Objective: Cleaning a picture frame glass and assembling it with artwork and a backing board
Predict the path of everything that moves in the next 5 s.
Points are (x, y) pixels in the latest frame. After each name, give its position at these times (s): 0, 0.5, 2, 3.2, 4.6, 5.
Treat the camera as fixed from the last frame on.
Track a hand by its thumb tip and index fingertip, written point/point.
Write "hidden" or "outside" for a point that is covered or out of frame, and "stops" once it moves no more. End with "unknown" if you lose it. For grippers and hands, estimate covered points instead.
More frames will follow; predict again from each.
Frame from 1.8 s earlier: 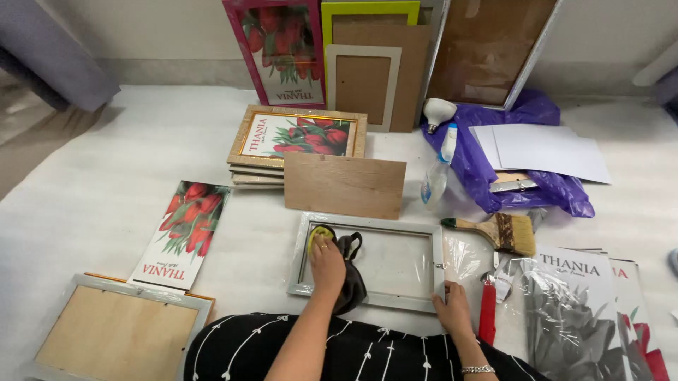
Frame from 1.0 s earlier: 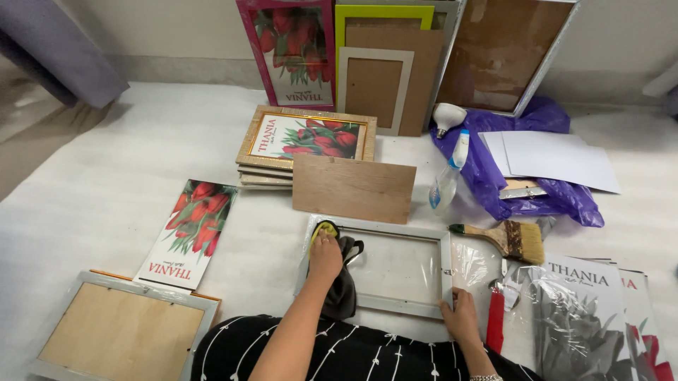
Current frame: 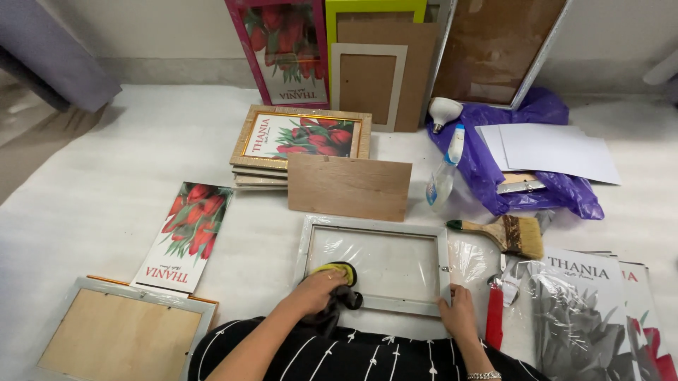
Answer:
yellow and dark gray cleaning cloth: (333, 294) (361, 290) (397, 273) (396, 285) (400, 280) (349, 276)
left hand: (329, 291)/(345, 280) (374, 296)/(389, 296) (422, 272)/(431, 257) (425, 289)/(434, 278) (419, 277)/(421, 256) (344, 273)/(352, 257)

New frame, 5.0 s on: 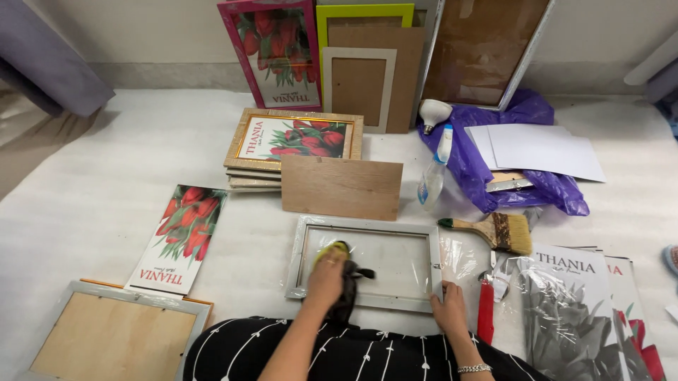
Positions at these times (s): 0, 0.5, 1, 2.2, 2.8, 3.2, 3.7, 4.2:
yellow and dark gray cleaning cloth: (340, 275) (393, 284) (301, 283) (310, 281) (324, 261) (403, 268) (318, 254) (397, 263)
left hand: (335, 272)/(343, 256) (412, 278)/(413, 272) (302, 274)/(305, 273) (319, 288)/(310, 271) (337, 277)/(330, 255) (407, 272)/(409, 261) (319, 259)/(318, 244) (401, 258)/(398, 250)

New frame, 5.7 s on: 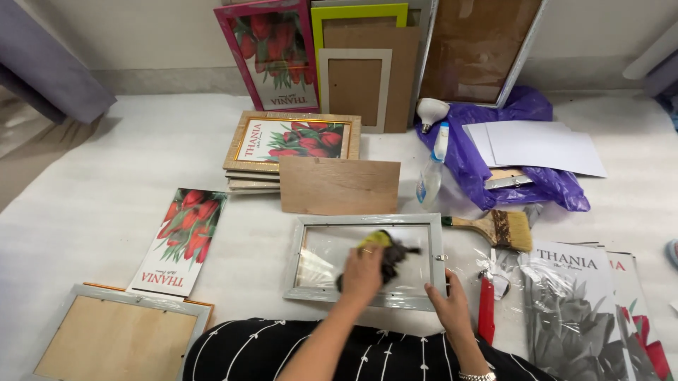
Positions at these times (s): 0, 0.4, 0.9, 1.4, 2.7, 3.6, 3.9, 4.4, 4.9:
yellow and dark gray cleaning cloth: (378, 258) (320, 245) (359, 250) (357, 256) (312, 258) (319, 243) (343, 269) (369, 280) (386, 263)
left hand: (375, 265)/(379, 246) (329, 245)/(323, 236) (365, 250)/(359, 236) (354, 265)/(365, 244) (307, 266)/(308, 248) (317, 243)/(319, 229) (340, 279)/(352, 255) (365, 290)/(382, 271) (383, 268)/(398, 251)

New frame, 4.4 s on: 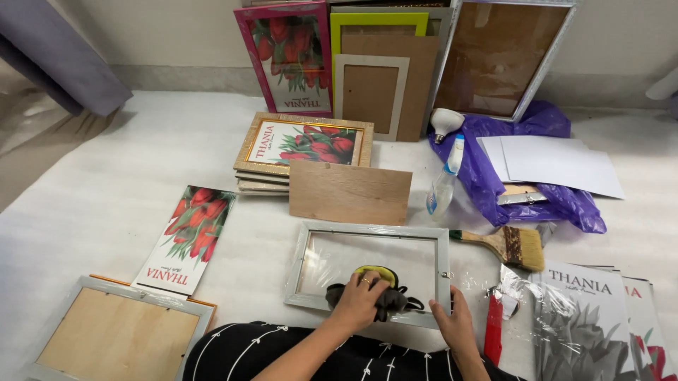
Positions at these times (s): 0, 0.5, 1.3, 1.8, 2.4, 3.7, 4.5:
yellow and dark gray cleaning cloth: (374, 292) (392, 275) (407, 290) (415, 280) (409, 296) (347, 276) (325, 287)
left hand: (369, 302)/(388, 283) (389, 280)/(405, 263) (405, 292)/(422, 277) (415, 282)/(430, 269) (404, 301)/(423, 288) (304, 273)/(300, 266) (286, 265)/(300, 274)
right hand: (433, 304)/(445, 289) (434, 305)/(444, 288) (434, 307)/(443, 291) (430, 309)/(438, 293) (433, 310)/(440, 304) (344, 303)/(361, 263) (317, 306)/(314, 282)

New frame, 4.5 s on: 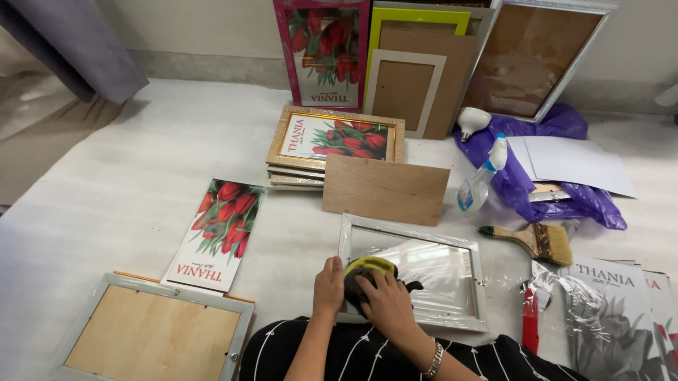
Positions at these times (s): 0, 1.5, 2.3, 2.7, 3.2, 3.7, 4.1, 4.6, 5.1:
yellow and dark gray cleaning cloth: (371, 282) (376, 276) (384, 248) (381, 259) (379, 258) (379, 268) (378, 249) (437, 267) (440, 269)
left hand: (336, 260)/(343, 269) (339, 258)/(343, 264) (346, 261)/(345, 264) stops
right hand: (363, 301)/(361, 277) (378, 293)/(356, 280) (383, 264)/(365, 248) (375, 273)/(359, 255) (369, 269)/(360, 250) (375, 288)/(357, 262) (369, 258)/(362, 235) (434, 266)/(437, 247) (437, 268)/(440, 250)

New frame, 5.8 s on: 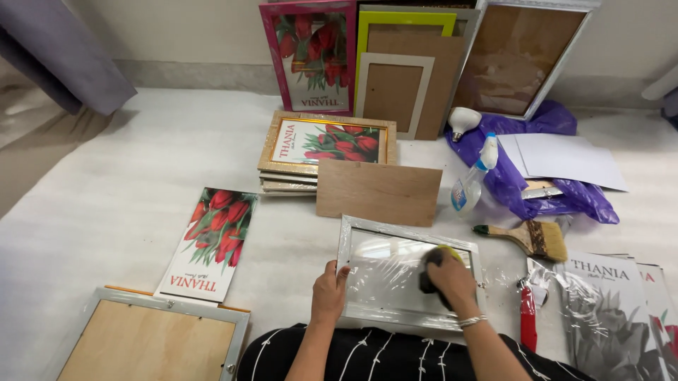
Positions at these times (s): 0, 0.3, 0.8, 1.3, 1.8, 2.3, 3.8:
yellow and dark gray cleaning cloth: (439, 270) (365, 255) (459, 280) (370, 276) (428, 281) (436, 289) (376, 274)
right hand: (435, 266)/(439, 251) (355, 259)/(356, 232) (454, 277)/(463, 259) (363, 284)/(360, 257) (416, 283)/(424, 258) (450, 302)/(433, 294) (364, 288)/(361, 263)

